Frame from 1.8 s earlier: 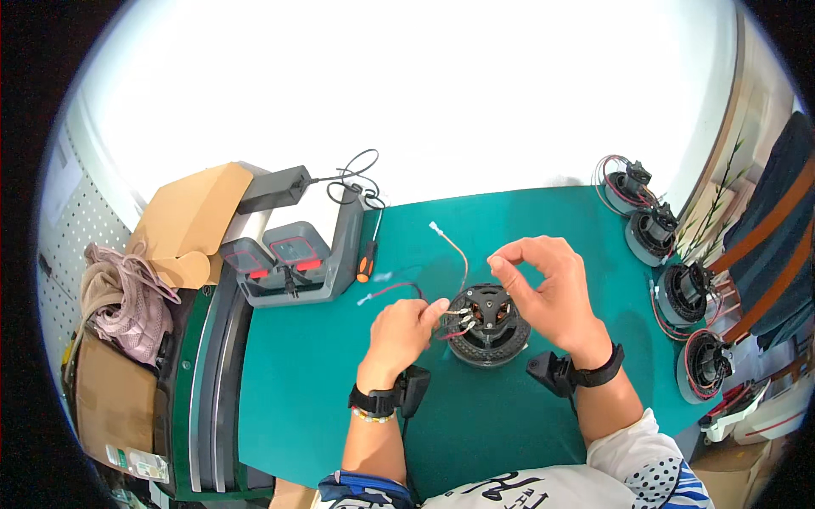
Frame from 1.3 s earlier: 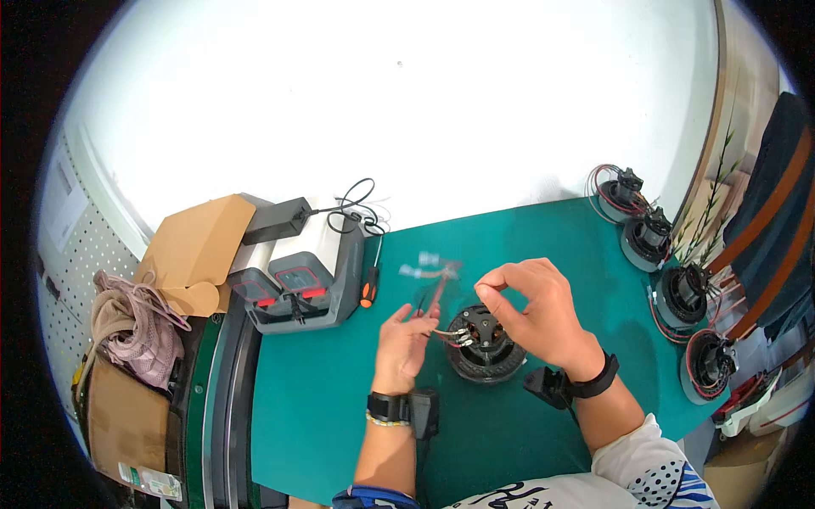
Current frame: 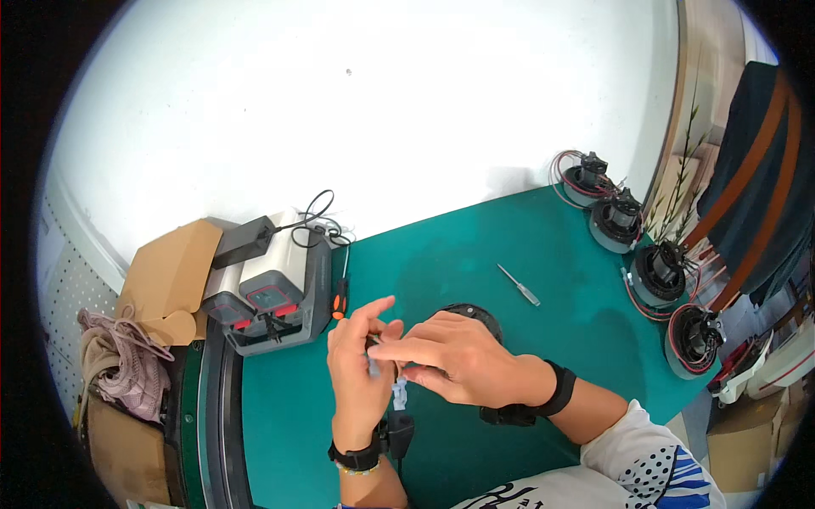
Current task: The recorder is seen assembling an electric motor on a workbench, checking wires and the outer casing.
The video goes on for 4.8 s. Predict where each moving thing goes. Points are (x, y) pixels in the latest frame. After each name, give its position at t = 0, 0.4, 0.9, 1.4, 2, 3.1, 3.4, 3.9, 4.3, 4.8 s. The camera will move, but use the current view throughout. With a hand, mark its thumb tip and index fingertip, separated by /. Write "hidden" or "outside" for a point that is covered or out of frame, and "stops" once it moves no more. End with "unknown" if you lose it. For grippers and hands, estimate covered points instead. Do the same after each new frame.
black and silver electric motor with wires: (469, 318) (469, 318) (469, 318) (469, 318) (461, 348) (460, 344) (457, 340) (451, 346) (464, 326) (458, 324)
left hand: (397, 332)/(390, 306) (411, 329)/(402, 305) (411, 331)/(407, 322) (375, 336)/(353, 296) (461, 363)/(445, 316) (445, 345)/(431, 304) (443, 344)/(424, 308) (450, 353)/(426, 310) (452, 352)/(439, 298) (452, 374)/(444, 323)
right hand: (408, 376)/(381, 358) (417, 352)/(403, 339) (426, 332)/(412, 320) (469, 320)/(459, 287) (471, 353)/(459, 320) (447, 331)/(448, 300) (495, 308)/(496, 316) (473, 343)/(473, 337) (479, 346)/(492, 317) (479, 347)/(498, 308)

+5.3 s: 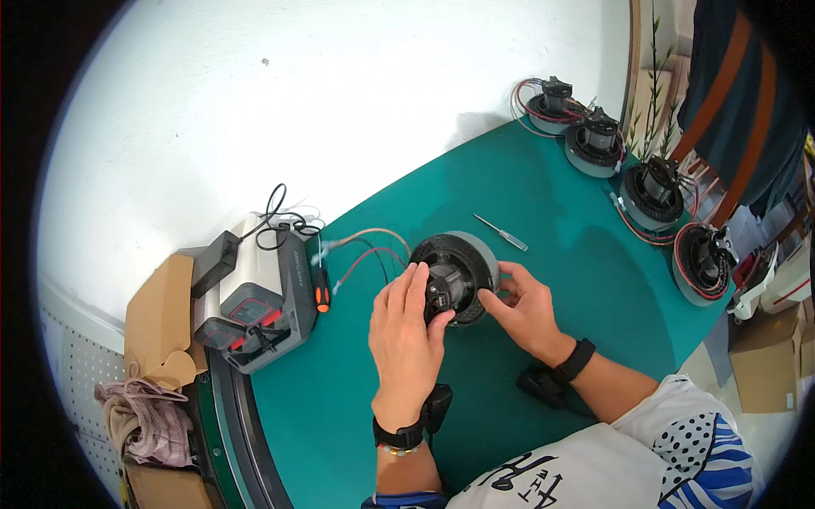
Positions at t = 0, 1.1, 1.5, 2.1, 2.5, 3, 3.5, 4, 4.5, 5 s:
black and silver electric motor with wires: (452, 279) (436, 293) (420, 314) (421, 314) (431, 311) (439, 302) (413, 303) (424, 300) (430, 297) (437, 296)
left hand: (447, 315)/(425, 265) (410, 319)/(389, 271) (416, 317)/(395, 318) (436, 323)/(395, 322) (438, 336)/(403, 310) (438, 327)/(416, 278) (397, 303)/(365, 281) (417, 306)/(377, 281) (425, 308)/(407, 280) (395, 310)/(380, 287)
right hand: (481, 295)/(495, 268) (463, 317)/(465, 275) (438, 362)/(446, 299) (440, 372)/(446, 311) (456, 323)/(470, 281) (461, 314)/(459, 266) (459, 326)/(454, 271) (462, 324)/(461, 271) (459, 337)/(465, 267) (477, 292)/(478, 264)

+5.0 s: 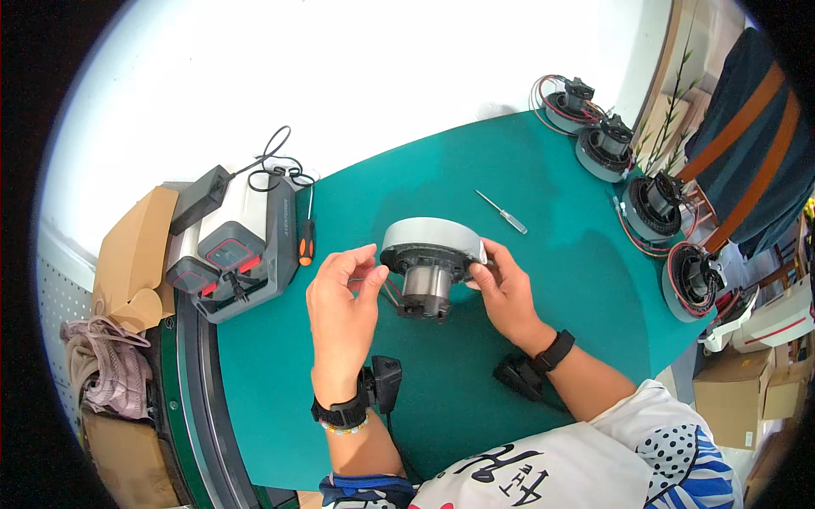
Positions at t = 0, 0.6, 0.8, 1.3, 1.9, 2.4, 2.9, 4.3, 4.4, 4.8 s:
black and silver electric motor with wires: (430, 263) (435, 261) (443, 271) (455, 267) (441, 259) (437, 260) (435, 257) (443, 259) stops
left hand: (383, 271)/(371, 245) (392, 275)/(376, 247) (385, 286)/(371, 257) (409, 281)/(404, 259) (398, 271)/(393, 278) (393, 275)/(387, 270) (449, 345)/(412, 299) (356, 300)/(361, 301) (354, 305)/(349, 307) (346, 308)/(349, 296)
right hand: (468, 268)/(473, 240) (477, 260)/(480, 240) (484, 258)/(487, 239) (494, 245)/(493, 245) (480, 253)/(482, 239) (477, 253)/(476, 244) (472, 250)/(472, 243) (480, 251)/(477, 245) stops

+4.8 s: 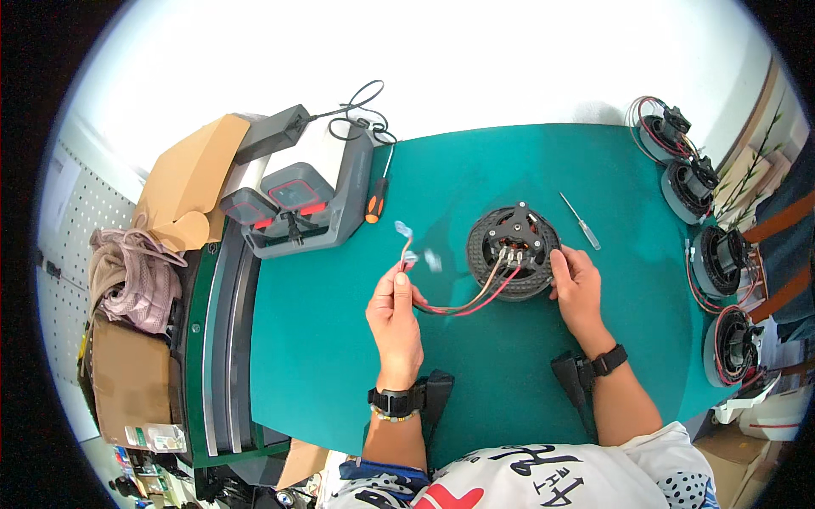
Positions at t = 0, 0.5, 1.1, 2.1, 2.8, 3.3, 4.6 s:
black and silver electric motor with wires: (513, 252) (514, 252) (505, 250) (496, 249) (510, 249) (521, 263) (503, 235)
left hand: (405, 276)/(411, 265) (399, 281)/(408, 268) (421, 258)/(424, 255) (484, 201)/(476, 213) (538, 253)/(521, 207) (524, 264)/(532, 232) (475, 282)/(518, 240)
right hand: (552, 253)/(549, 249) (552, 252)/(549, 249) (548, 250)/(546, 244) (536, 249)/(536, 247) (538, 247)/(537, 250) (534, 248)/(534, 251) (545, 243)/(533, 256)

